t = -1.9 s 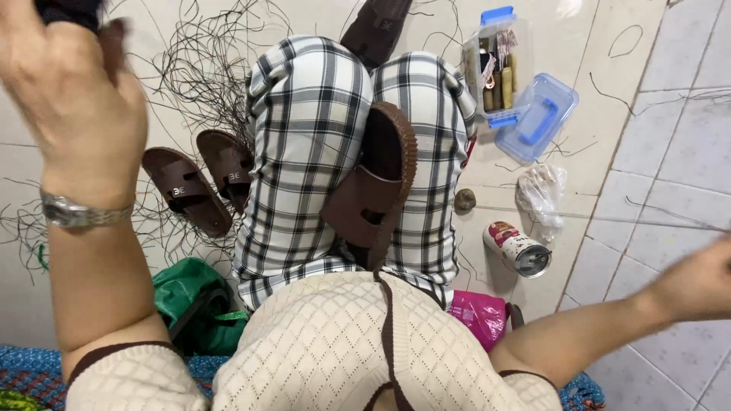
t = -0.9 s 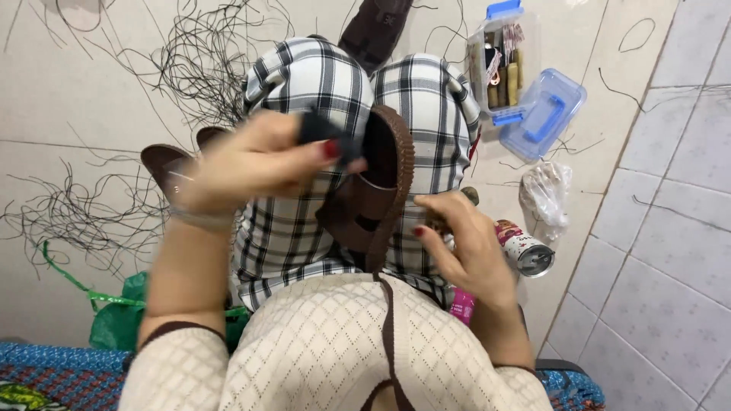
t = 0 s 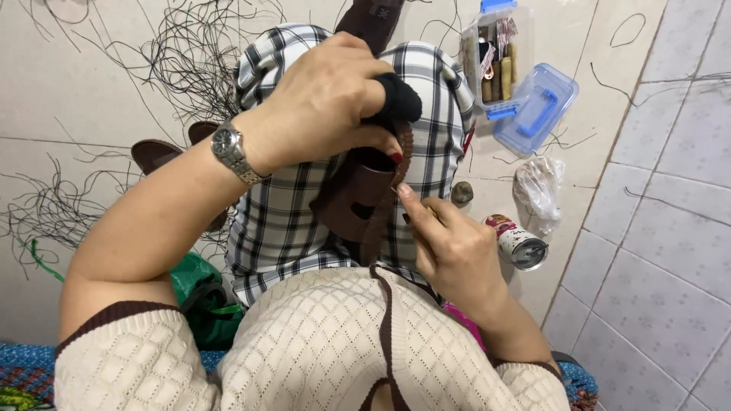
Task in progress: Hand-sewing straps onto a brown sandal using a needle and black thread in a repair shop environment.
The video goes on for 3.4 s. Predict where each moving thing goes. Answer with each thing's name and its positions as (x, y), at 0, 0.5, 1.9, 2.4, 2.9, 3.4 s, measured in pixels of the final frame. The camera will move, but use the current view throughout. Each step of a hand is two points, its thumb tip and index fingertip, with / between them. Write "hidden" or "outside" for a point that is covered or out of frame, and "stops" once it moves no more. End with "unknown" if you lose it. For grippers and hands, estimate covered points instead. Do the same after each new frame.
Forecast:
wooden-handled sewing awl: (420, 217) (413, 219) (405, 217) (455, 253) (451, 256) (700, 224)
black sewing thread: (380, 171) (380, 171) (379, 183) (414, 218) (412, 211) (489, 201)
left hand: (399, 158)/(352, 120) (397, 157)/(344, 118) (375, 205)/(334, 180) (345, 159)/(347, 124) (351, 174)/(353, 141) (85, 42)/(55, 48)
right hand: (428, 222)/(405, 189) (408, 221)/(402, 193) (397, 225)/(406, 199) (436, 253)/(432, 241) (443, 247)/(427, 247) (688, 216)/(688, 218)

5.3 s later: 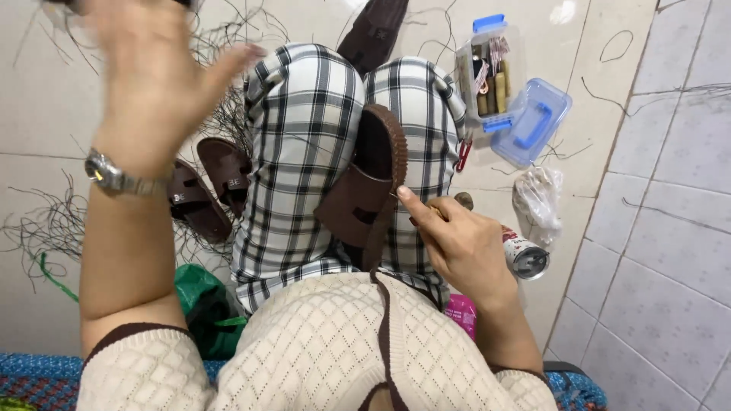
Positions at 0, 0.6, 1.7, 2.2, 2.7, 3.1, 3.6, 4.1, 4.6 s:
wooden-handled sewing awl: (427, 213) (413, 213) (405, 210) (431, 219) (434, 223) (681, 232) (436, 221) (431, 207) (435, 202)
black sewing thread: (326, 148) (379, 174) (381, 178) (400, 202) (408, 195) (472, 200) (371, 179) (313, 142) (374, 176)
left hand: (251, 56)/outside (397, 153)/(355, 118) (358, 181)/(348, 184) (342, 161)/(356, 136) (323, 161)/(322, 160) (250, 136)/(247, 129) (351, 147)/(346, 182) (242, 58)/(202, 29) (382, 164)/(370, 141)
right hand: (422, 215)/(405, 191) (409, 219)/(403, 192) (399, 223)/(408, 194) (417, 218)/(424, 210) (434, 202)/(431, 201) (667, 212)/(670, 207) (404, 204)/(402, 212) (433, 212)/(408, 188) (434, 205)/(406, 185)

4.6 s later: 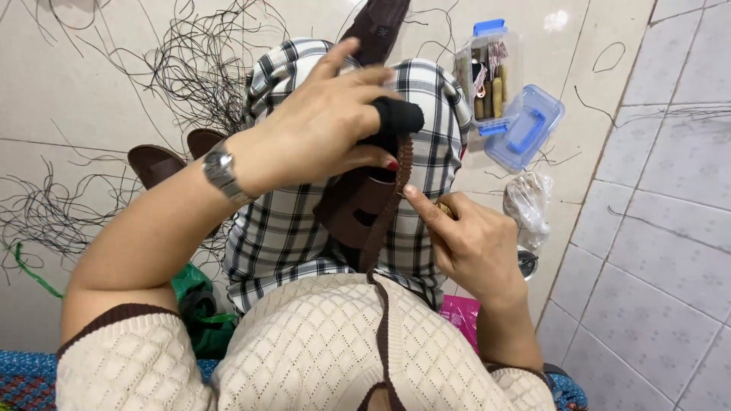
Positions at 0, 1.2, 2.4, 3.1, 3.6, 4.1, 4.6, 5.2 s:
brown sandal: (368, 191) (368, 191) (381, 198) (372, 193) stops
wooden-handled sewing awl: (439, 208) (407, 209) (439, 232) (471, 247) (450, 225) (446, 220) (442, 215) (432, 214)
black sewing thread: (379, 179) (369, 175) (394, 193) (416, 213) (419, 208) (482, 196) (391, 190) (324, 134)
left hand: (387, 168)/(376, 144) (340, 187)/(310, 175) (388, 215)/(342, 195) (371, 191)/(371, 145) (356, 170)/(357, 167) (114, 68)/(71, 58) (338, 218)/(304, 230) (279, 64)/(237, 9)
right hand: (436, 210)/(411, 189) (404, 214)/(412, 208) (430, 244)/(419, 202) (441, 259)/(436, 258) (436, 217)/(430, 209) unknown

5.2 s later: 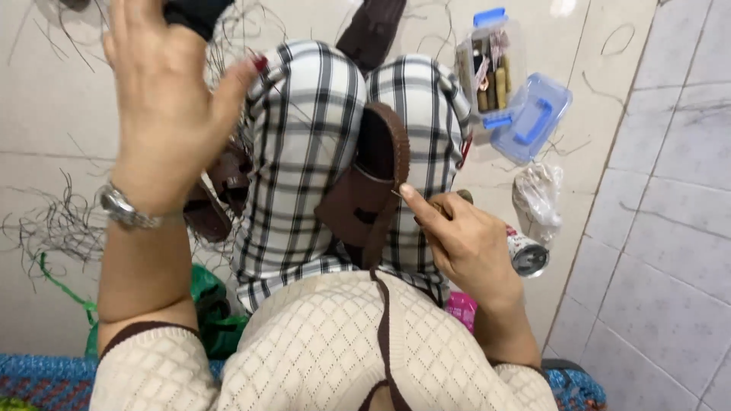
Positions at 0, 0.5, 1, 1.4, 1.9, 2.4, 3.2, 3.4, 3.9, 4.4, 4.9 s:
wooden-handled sewing awl: (432, 208) (438, 212) (407, 206) (406, 208) (406, 209) (445, 238) (465, 235) (434, 218) (557, 190) (715, 245) (444, 199)
black sewing thread: (318, 131) (384, 176) (381, 176) (380, 173) (379, 176) (398, 187) (422, 204) (406, 194) (457, 180) (493, 195) (381, 171)
left hand: (270, 64)/(225, 11) (398, 153)/(368, 129) (362, 157)/(349, 121) (342, 207)/(337, 199) (339, 204)/(365, 194) (362, 179)/(349, 186) (353, 179)/(363, 153) (332, 162)/(333, 153) (304, 180)/(323, 129) (325, 184)/(286, 196) (350, 105)/(354, 136)
right hand: (429, 212)/(409, 189) (440, 223)/(407, 181) (404, 208)/(412, 193) (395, 216)/(406, 194) (394, 215)/(407, 192) (432, 239)/(436, 199) (463, 223)/(444, 213) (431, 197)/(438, 199) (543, 173)/(551, 146) (686, 233)/(730, 210) (409, 188)/(409, 196)

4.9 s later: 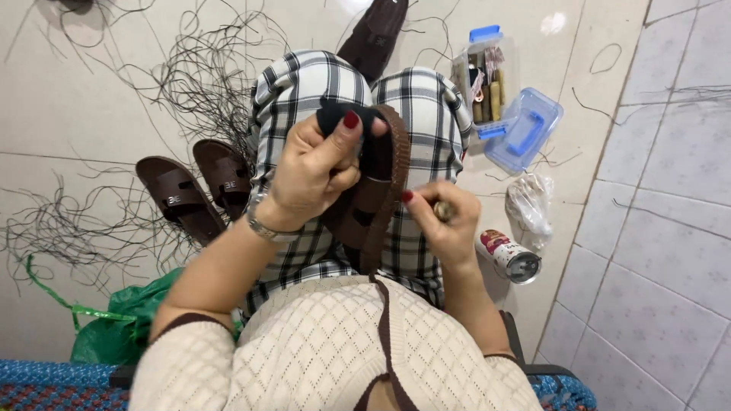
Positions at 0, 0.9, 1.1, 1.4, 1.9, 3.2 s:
wooden-handled sewing awl: (441, 209) (434, 199) (455, 218) (423, 217) (421, 216) (389, 201)
black sewing thread: (382, 180) (357, 189) (276, 161) (370, 193) (370, 193) (361, 180)
left hand: (355, 117)/(358, 146) (295, 251)/(277, 254) (158, 106)/(146, 108) (359, 182)/(339, 158) (394, 172)/(358, 142) (332, 210)/(347, 200)
right hand: (407, 198)/(407, 206) (400, 191)/(410, 145) (444, 206)/(436, 178) (416, 218)/(399, 195) (417, 228)/(398, 189) (390, 207)/(397, 204)

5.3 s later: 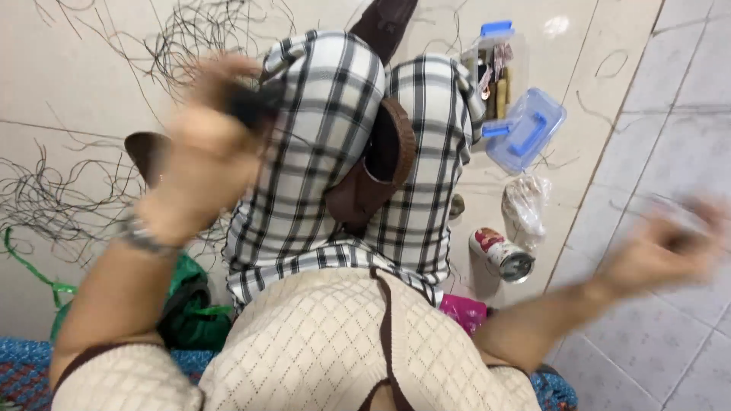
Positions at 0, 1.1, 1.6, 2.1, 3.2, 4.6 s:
wooden-handled sewing awl: (676, 237) (441, 265) (436, 202) (435, 208) (408, 202) (458, 236)
black sewing thread: (480, 194) (318, 151) (342, 141) (389, 172) (383, 169) (413, 204)
left hand: (269, 114)/(258, 85) (168, 94)/(187, 90) (271, 102)/(225, 65) (408, 155)/(376, 113) (358, 196)/(368, 179) (346, 189)/(354, 176)
right hand: (678, 205)/(708, 209) (420, 261)/(404, 238) (429, 208)/(409, 182) (431, 226)/(411, 175) (396, 203)/(407, 188) (430, 247)/(419, 246)

